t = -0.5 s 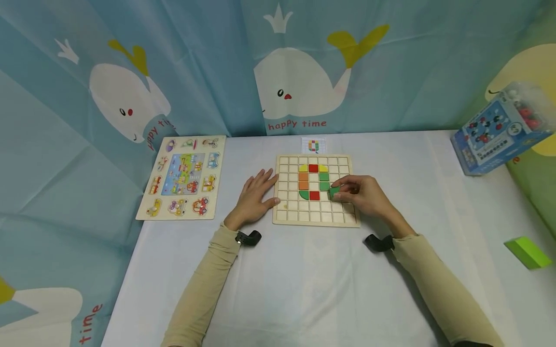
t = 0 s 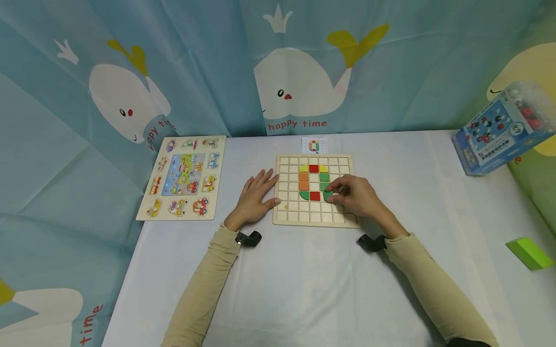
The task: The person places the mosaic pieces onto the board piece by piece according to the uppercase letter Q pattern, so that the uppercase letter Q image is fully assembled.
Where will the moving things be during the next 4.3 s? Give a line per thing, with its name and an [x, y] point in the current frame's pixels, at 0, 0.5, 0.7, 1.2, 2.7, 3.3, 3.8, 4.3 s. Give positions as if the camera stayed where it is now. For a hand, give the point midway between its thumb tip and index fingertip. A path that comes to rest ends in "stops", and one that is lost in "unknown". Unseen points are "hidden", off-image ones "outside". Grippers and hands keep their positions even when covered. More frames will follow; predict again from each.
right hand: [338, 197] [339, 195] [339, 195] [339, 196] [381, 201] [379, 202] [379, 206] unknown

